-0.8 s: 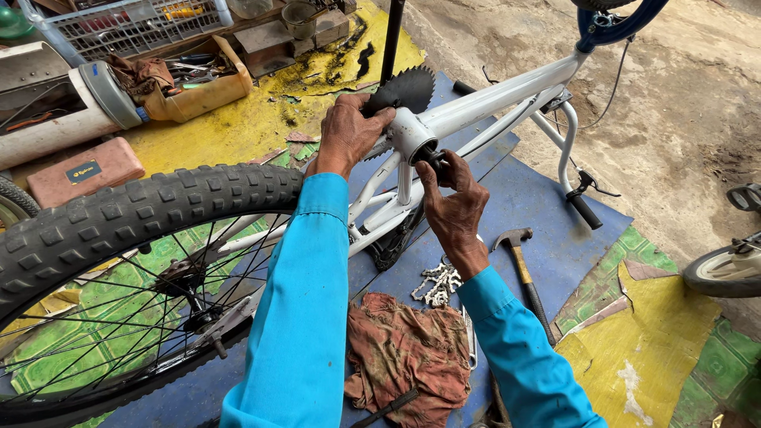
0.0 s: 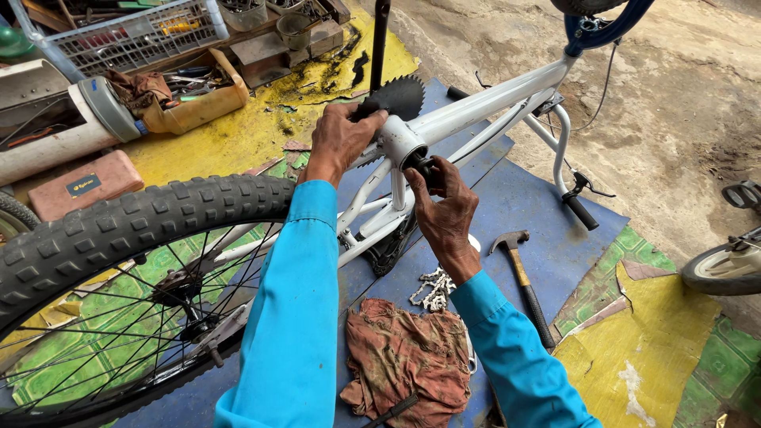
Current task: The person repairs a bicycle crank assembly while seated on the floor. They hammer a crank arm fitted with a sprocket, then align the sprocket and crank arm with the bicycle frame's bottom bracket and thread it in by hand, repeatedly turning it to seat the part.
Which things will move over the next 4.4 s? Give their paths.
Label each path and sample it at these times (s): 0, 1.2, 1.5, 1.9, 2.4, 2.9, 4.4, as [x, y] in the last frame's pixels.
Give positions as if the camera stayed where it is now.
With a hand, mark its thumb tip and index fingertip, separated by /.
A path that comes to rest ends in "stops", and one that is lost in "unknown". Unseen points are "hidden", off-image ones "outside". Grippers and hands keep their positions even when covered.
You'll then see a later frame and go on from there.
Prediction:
left hand: [383, 118]/[372, 115] [386, 121]/[356, 126] [386, 122]/[353, 124] [386, 122]/[349, 121] [386, 121]/[354, 124] [385, 123]/[358, 129] [387, 121]/[362, 128]

